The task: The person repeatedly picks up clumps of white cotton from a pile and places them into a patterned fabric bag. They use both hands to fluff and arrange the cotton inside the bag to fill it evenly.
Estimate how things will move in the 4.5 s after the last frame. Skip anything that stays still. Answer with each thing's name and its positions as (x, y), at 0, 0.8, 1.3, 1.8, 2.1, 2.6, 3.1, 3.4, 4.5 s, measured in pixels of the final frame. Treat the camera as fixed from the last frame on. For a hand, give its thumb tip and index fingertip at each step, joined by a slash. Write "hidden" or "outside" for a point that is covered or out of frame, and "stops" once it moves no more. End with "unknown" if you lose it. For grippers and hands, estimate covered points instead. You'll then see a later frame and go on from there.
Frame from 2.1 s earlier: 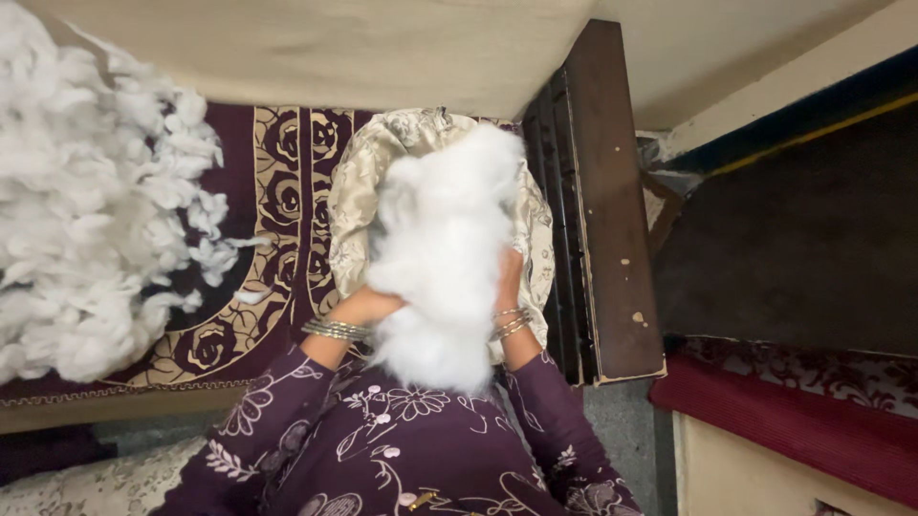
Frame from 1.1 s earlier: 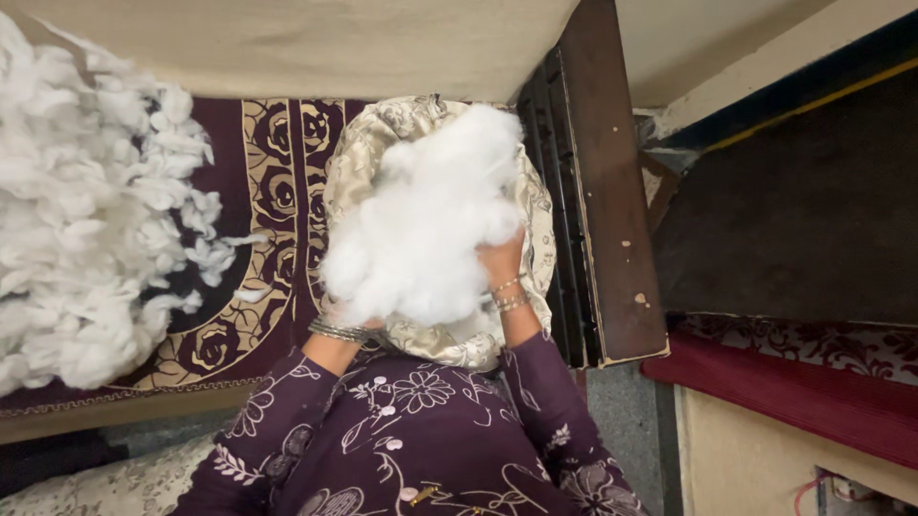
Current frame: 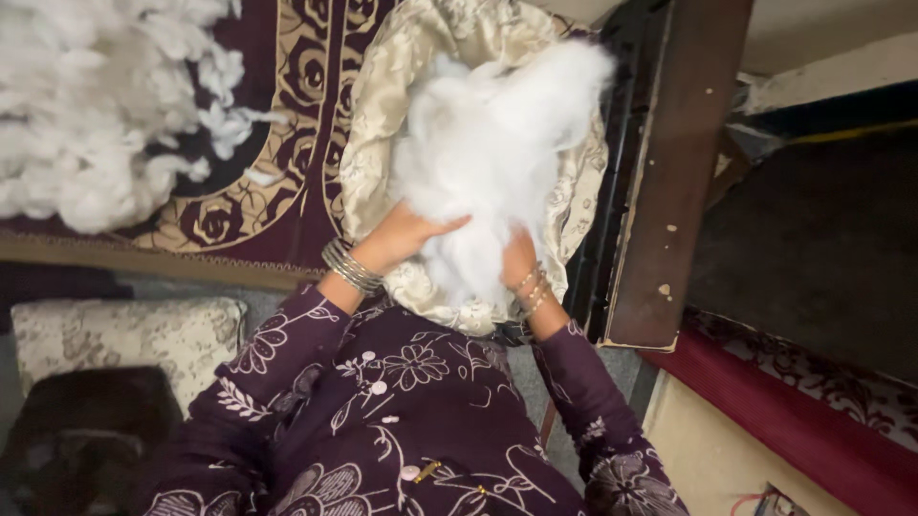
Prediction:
white cotton clump: (485, 158) (493, 155) (481, 140) (501, 200) (447, 181) (459, 158) (476, 153) (483, 167) (459, 173)
cream floral fabric bag: (476, 165) (476, 165) (464, 161) (483, 153) (430, 156) (450, 166) stops
left hand: (467, 226)/(466, 203) (496, 269)/(498, 249) (380, 248)/(383, 227) (390, 258)/(408, 240) (318, 238)/(297, 205) (449, 170)/(440, 129) (466, 171)/(474, 185) (421, 170)/(439, 173) (371, 186)/(381, 162)
right hand: (468, 233)/(481, 204) (473, 245)/(486, 203) (453, 228)/(460, 207) (466, 263)/(467, 246) (472, 252)/(469, 236) (454, 184)/(481, 142) (520, 149)/(528, 118) (584, 124)/(598, 114) (580, 154)/(591, 137)

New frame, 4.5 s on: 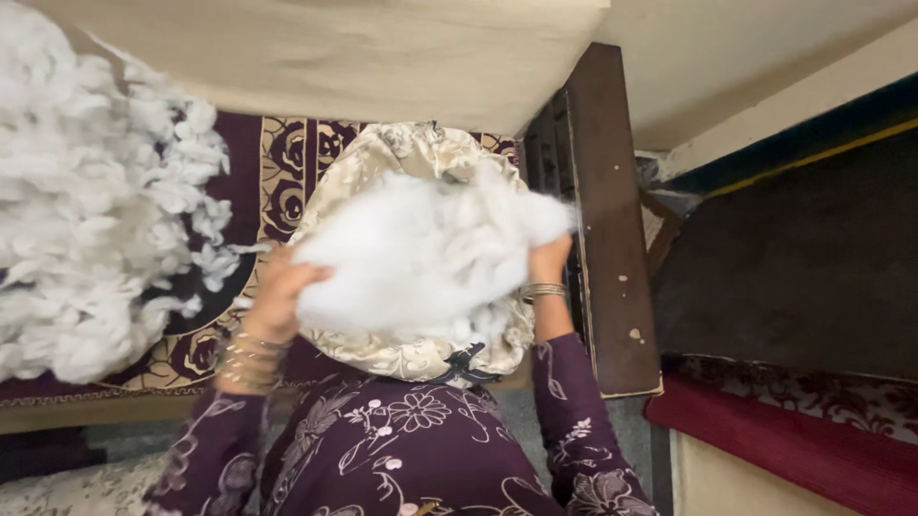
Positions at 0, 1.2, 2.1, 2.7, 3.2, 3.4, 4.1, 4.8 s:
white cotton clump: (423, 255) (420, 250) (425, 277) (420, 277) (426, 255) (419, 254) (432, 249) (418, 240)
left hand: (344, 274)/(351, 253) (418, 293)/(441, 261) (450, 364)/(452, 346) (432, 300)/(435, 269) (395, 263)/(407, 248) (390, 264)/(402, 252) (437, 296)/(420, 260) (413, 291)/(420, 239)
right hand: (529, 227)/(536, 212) (441, 260)/(439, 228) (483, 244)/(499, 227) (451, 255)/(461, 241) (428, 297)/(442, 267) (443, 267)/(448, 241) (445, 264)/(448, 237) (442, 272)/(441, 258)

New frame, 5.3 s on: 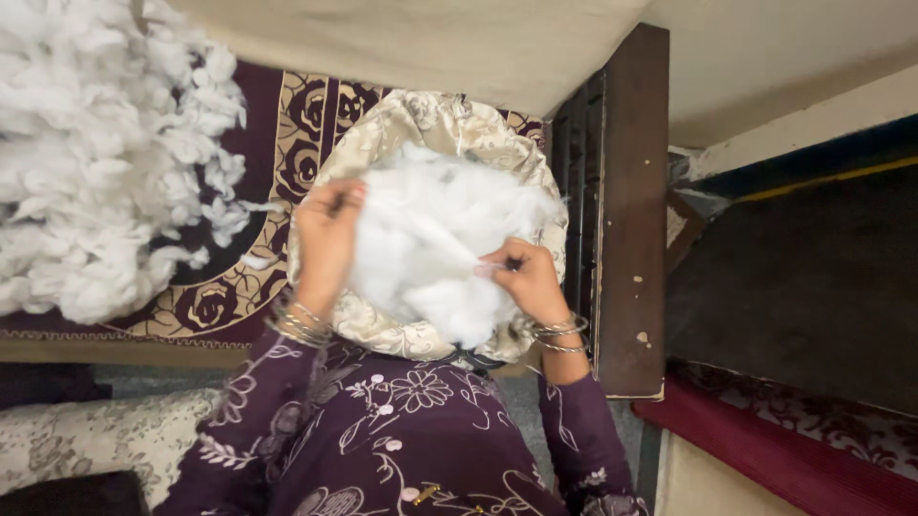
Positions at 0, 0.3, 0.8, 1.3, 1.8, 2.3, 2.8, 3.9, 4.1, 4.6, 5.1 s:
white cotton clump: (442, 241) (447, 232) (448, 223) (448, 239) (434, 227) (442, 229) (444, 227) (484, 242) (478, 254) (445, 222) (514, 243)
cream floral fabric bag: (427, 226) (427, 226) (427, 226) (427, 226) (427, 226) (427, 226) (427, 226) (447, 195) (449, 180) (427, 183) (480, 185)
left hand: (361, 193)/(366, 189) (426, 247)/(424, 242) (406, 254)/(393, 210) (409, 282)/(411, 244) (427, 270)/(401, 290) (413, 264)/(406, 221) (417, 243)/(428, 212) (398, 303)/(407, 307) (374, 301)/(383, 296) (359, 304)/(355, 294) (423, 338)/(450, 326)
right hand: (483, 269)/(487, 260) (462, 238)/(464, 227) (446, 245)/(453, 241) (507, 226)/(512, 220) (447, 247)/(447, 235) (453, 288)/(455, 243) (467, 242)/(483, 209) (381, 250)/(373, 225) (374, 248)/(370, 229) (394, 289)/(379, 255) (416, 333)/(402, 301)

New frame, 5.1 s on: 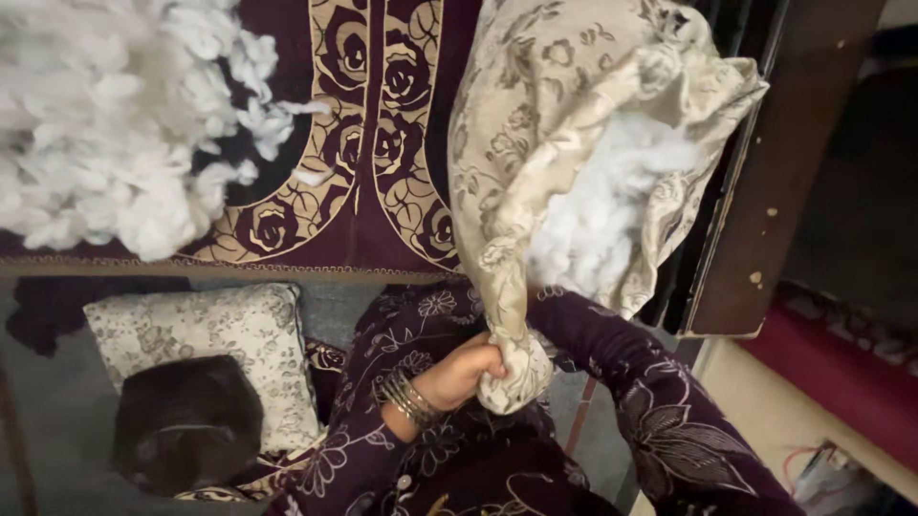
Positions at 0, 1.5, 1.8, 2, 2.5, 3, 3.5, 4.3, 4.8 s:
white cotton clump: (602, 208) (595, 219) (520, 192) (475, 193) (566, 227) (547, 217) (553, 213) (536, 220) (578, 225)
cream floral fabric bag: (588, 179) (536, 199) (550, 189) (548, 165) (549, 201) (538, 228) (539, 216) (542, 229) (577, 222)
left hand: (499, 361)/(529, 342) (620, 225)/(631, 142) (556, 263)/(588, 227) (565, 198)/(555, 187) (554, 356)/(551, 323) (582, 411)/(564, 387) (553, 408)/(546, 396) (466, 278)/(391, 214) (456, 311)/(483, 309)
right hand: (479, 308)/(462, 267) (661, 244)/(672, 228) (702, 258)/(699, 255) (694, 263)/(692, 258) (596, 320)/(599, 287) (552, 309)/(511, 268) (565, 355)/(555, 349) (552, 274)/(546, 213) (519, 347)/(493, 323)

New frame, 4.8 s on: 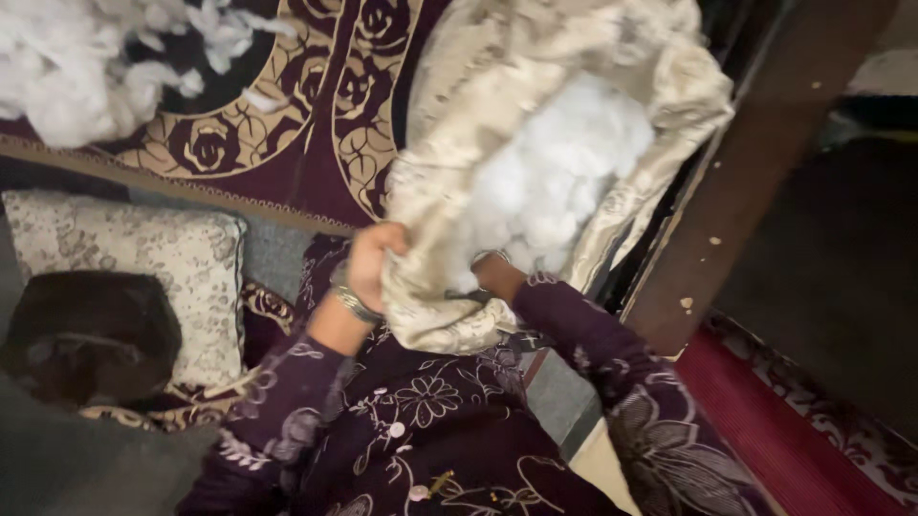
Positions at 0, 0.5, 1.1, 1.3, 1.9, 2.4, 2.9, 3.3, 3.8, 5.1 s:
white cotton clump: (548, 183) (550, 161) (523, 142) (539, 160) (501, 135) (489, 151) (510, 145) (514, 184) (467, 106) (520, 185)
cream floral fabric bag: (545, 172) (547, 171) (535, 147) (543, 147) (543, 147) (534, 143) (526, 139) (544, 132) (471, 92) (508, 168)
left hand: (401, 243)/(430, 247) (421, 269)/(422, 201) (438, 246)/(393, 198) (470, 223)/(467, 134) (479, 79)/outside outside (450, 44)/outside (491, 82)/(503, 88) (323, 127)/(300, 79) (512, 348)/(522, 310)
right hand: (464, 297)/(443, 270) (508, 303)/(488, 272) (441, 237)/(424, 193) (523, 233)/(519, 188) (480, 208)/(508, 149) (503, 125)/(545, 99) (500, 145)/(531, 74) (459, 57)/(487, 24) (386, 134)/(385, 65) (647, 286)/(657, 251)

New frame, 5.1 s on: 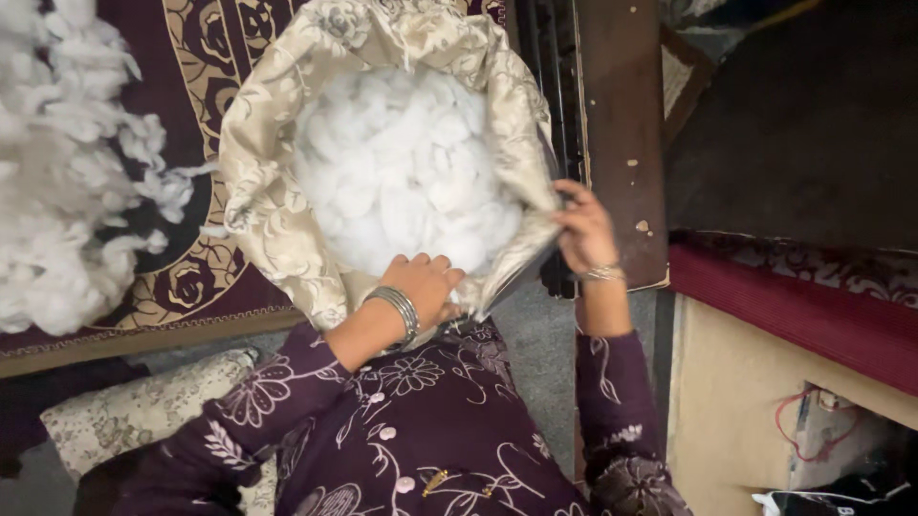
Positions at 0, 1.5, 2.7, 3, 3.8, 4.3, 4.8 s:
white cotton clump: (402, 172) (402, 172) (401, 157) (488, 169) (434, 167) (420, 179) (389, 193)
cream floral fabric bag: (390, 165) (398, 173) (414, 171) (466, 166) (429, 171) (449, 167) (400, 194)
left hand: (454, 314)/(455, 280) (391, 352)/(393, 347) (348, 288)/(357, 269) (424, 310)/(439, 301) (455, 238)/(473, 211) (459, 295)/(476, 286) (467, 292)/(474, 289)
right hand: (554, 218)/(550, 188) (404, 250)/(342, 204) (411, 265)/(376, 249) (393, 269)/(373, 255) (508, 256)/(486, 220) (538, 275)/(544, 260) (575, 332)/(542, 286)

